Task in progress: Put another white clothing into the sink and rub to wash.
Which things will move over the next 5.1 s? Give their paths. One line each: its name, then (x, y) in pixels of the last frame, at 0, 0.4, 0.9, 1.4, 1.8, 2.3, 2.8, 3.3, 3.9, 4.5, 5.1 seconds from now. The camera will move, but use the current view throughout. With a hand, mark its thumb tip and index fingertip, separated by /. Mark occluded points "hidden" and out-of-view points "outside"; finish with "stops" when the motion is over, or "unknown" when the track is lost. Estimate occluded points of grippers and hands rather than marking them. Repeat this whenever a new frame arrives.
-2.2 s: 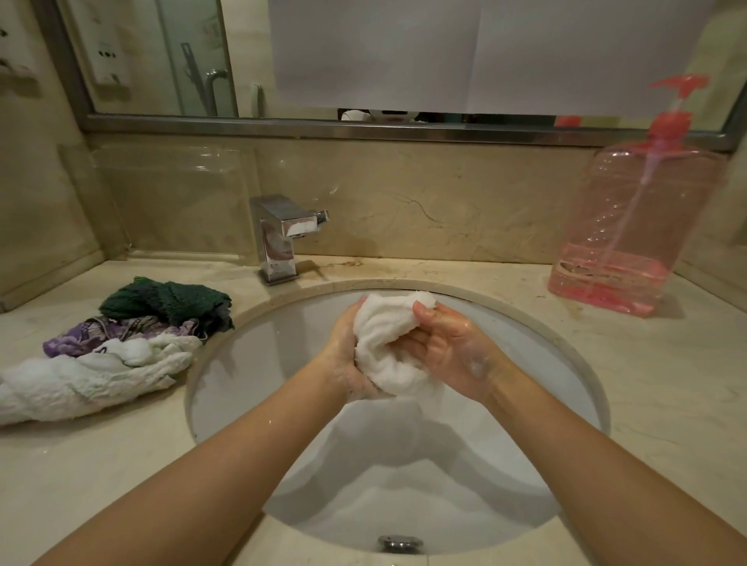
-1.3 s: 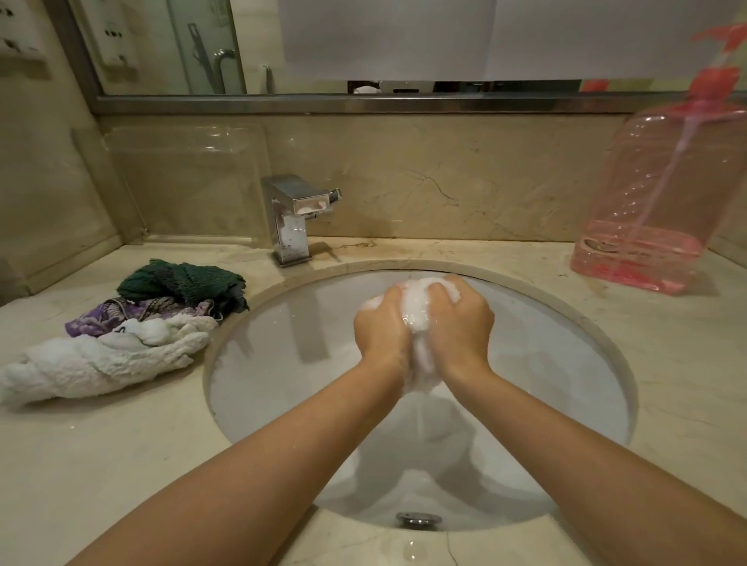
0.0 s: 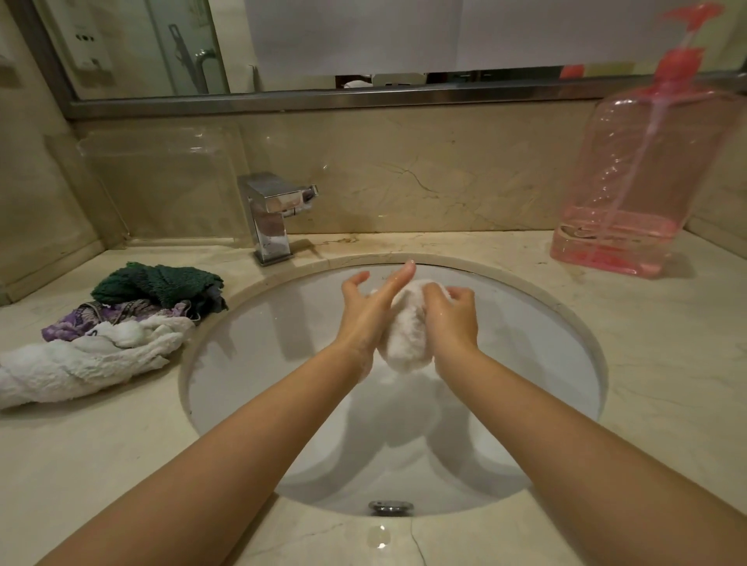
small white cloth with a dark flower emblem: (406, 327) (416, 304) (417, 317) (412, 327) (406, 339) (409, 331) (415, 322) (411, 330) (413, 331) (369, 373) (375, 393)
left hand: (413, 264)/(374, 271) (440, 290)/(412, 244) (388, 270)/(402, 292) (397, 324)/(418, 327) (405, 337)/(418, 357) (393, 323)/(416, 338) (414, 275)/(401, 285) (404, 324)/(410, 346) (396, 322)/(410, 349) (353, 253)/(322, 201) (349, 238)/(324, 175)
right hand: (430, 288)/(435, 289) (443, 284)/(404, 294) (426, 277)/(426, 300) (418, 275)/(421, 299) (406, 287)/(414, 311) (407, 283)/(403, 270) (416, 275)/(408, 296) (414, 282)/(420, 294) (416, 286)/(417, 295) (374, 321)/(367, 327) (371, 338)/(364, 349)

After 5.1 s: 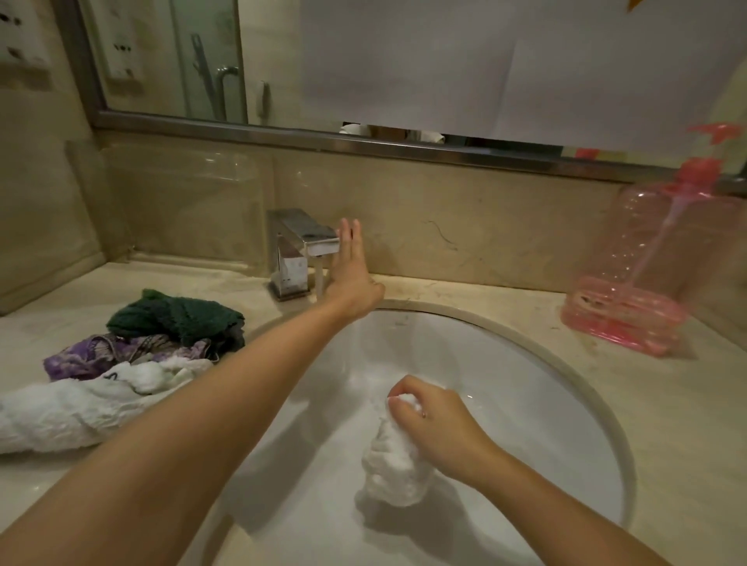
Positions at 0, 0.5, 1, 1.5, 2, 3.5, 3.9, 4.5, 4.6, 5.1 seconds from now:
small white cloth with a dark flower emblem: (397, 457) (416, 446) (361, 352) (320, 283) (348, 274) (315, 289) (308, 305) (317, 315) (315, 313) (318, 323)
left hand: (371, 283)/(354, 219) (349, 281)/(341, 252) (302, 280)/(317, 280) (298, 263)/(326, 264) (336, 273)/(345, 271) (312, 307)/(292, 285) (302, 268)/(289, 286) (295, 278)/(309, 293) (287, 274)/(304, 292) (292, 259)/(294, 284)
right hand: (395, 397)/(386, 407) (411, 389)/(403, 400) (392, 320)/(383, 321) (335, 255)/(342, 254) (365, 251)/(375, 247) (329, 274)/(327, 274) (300, 260)/(334, 256) (315, 283)/(305, 291) (307, 271)/(301, 292) (331, 285)/(336, 285)

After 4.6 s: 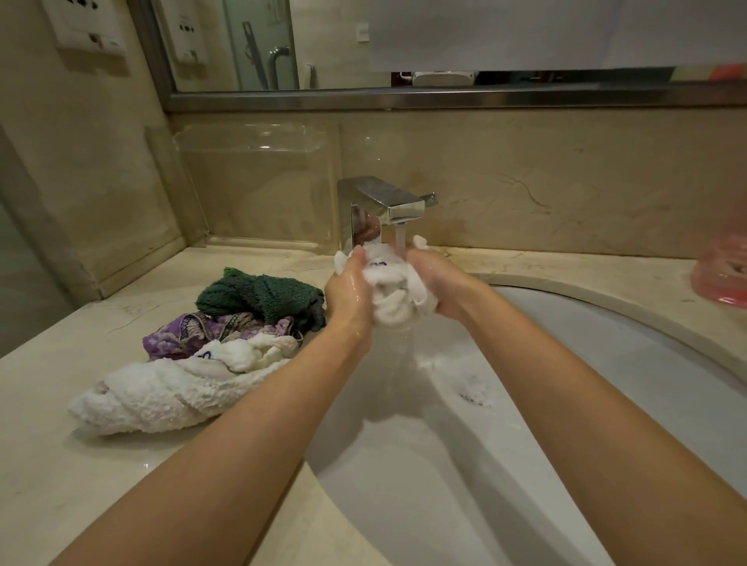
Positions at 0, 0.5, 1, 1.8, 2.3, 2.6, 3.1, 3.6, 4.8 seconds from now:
small white cloth with a dark flower emblem: (394, 288) (398, 299) (447, 320) (396, 332) (396, 350) (393, 353) (406, 340) (400, 346) (411, 339)
left hand: (364, 247)/(381, 266) (371, 228)/(368, 258) (408, 303)/(419, 308) (348, 244)/(373, 267) (356, 233)/(383, 264) (350, 247)/(374, 269) (389, 266)/(399, 291) (377, 251)/(393, 272) (372, 259)/(379, 269)
right hand: (385, 243)/(378, 266) (411, 257)/(416, 257) (424, 229)/(425, 246) (390, 267)/(401, 278) (366, 236)/(359, 261) (381, 246)/(372, 279) (417, 247)/(412, 270) (396, 259)/(390, 277) (421, 259)/(415, 269)

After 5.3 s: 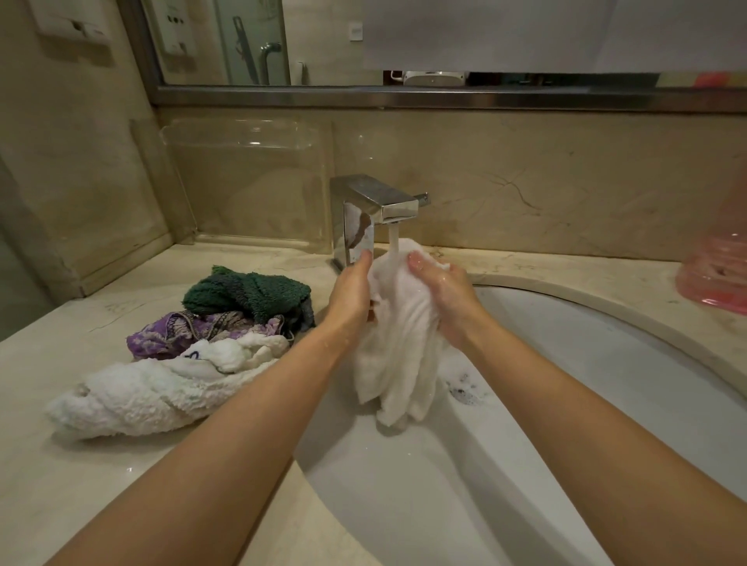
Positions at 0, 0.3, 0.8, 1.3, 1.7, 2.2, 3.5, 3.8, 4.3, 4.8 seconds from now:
small white cloth with a dark flower emblem: (400, 335) (411, 334) (399, 345) (406, 342) (404, 347) (407, 341) (385, 346) (389, 348) (395, 341) (416, 332)
left hand: (373, 241)/(395, 267) (399, 280)/(405, 299) (393, 249)/(400, 259) (408, 277)/(403, 292) (400, 255)/(397, 281) (384, 258)/(372, 274) (355, 245)/(363, 259) (364, 239)/(375, 253) (401, 277)/(388, 272) (415, 249)/(416, 272)
right hand: (402, 256)/(397, 266) (408, 247)/(399, 265) (387, 261)/(377, 263) (411, 262)/(404, 264) (392, 272)/(393, 268) (435, 260)/(427, 267) (404, 268)/(397, 285) (391, 280)/(391, 280) (407, 280)/(385, 279) (406, 258)/(392, 269)

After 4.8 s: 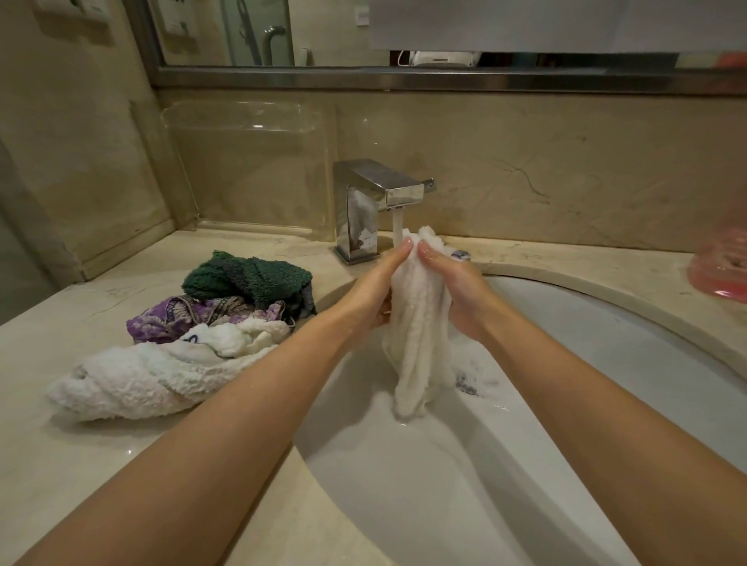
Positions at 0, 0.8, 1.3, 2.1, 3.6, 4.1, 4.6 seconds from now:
small white cloth with a dark flower emblem: (419, 321) (417, 298) (392, 355) (393, 335) (414, 301) (425, 308) (422, 310)
left hand: (419, 235)/(420, 260) (439, 334)/(436, 297) (428, 323)/(437, 316) (400, 243)/(423, 269) (373, 234)/(371, 244) (374, 222)/(418, 250) (440, 281)/(429, 289)
right hand: (411, 245)/(396, 257) (410, 216)/(387, 235) (429, 233)/(425, 249) (398, 233)/(392, 289) (451, 225)/(454, 222) (397, 249)/(435, 236) (425, 236)/(443, 227)

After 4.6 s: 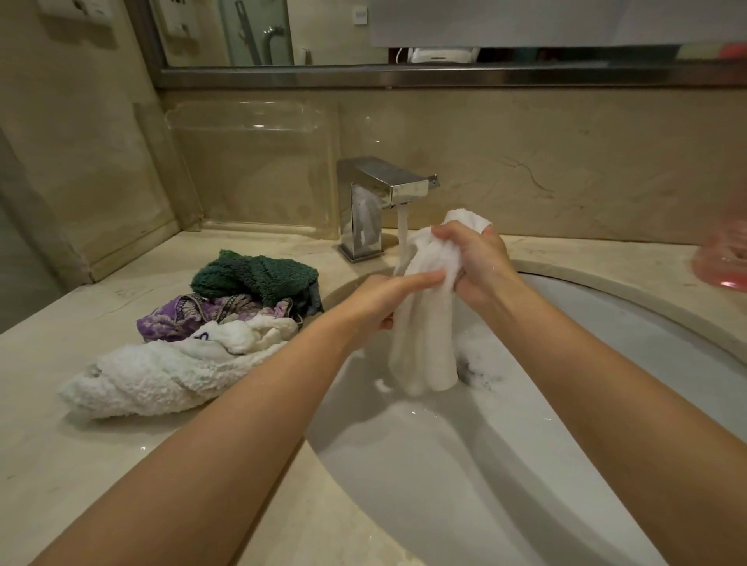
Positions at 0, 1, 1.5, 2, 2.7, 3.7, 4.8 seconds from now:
small white cloth with a dark flower emblem: (427, 306) (412, 313) (398, 280) (382, 268) (350, 240) (365, 244) (376, 265)
left hand: (446, 276)/(434, 285) (397, 238)/(436, 259) (409, 223)/(420, 244) (360, 208)/(374, 222) (350, 219)/(370, 232) (407, 233)/(388, 239) (365, 217)/(389, 232)
right hand: (430, 232)/(447, 223) (434, 231)/(443, 249) (424, 241)/(384, 282) (395, 255)/(376, 289) (378, 294)/(389, 301) (394, 328)/(397, 309) (394, 271)/(385, 279)

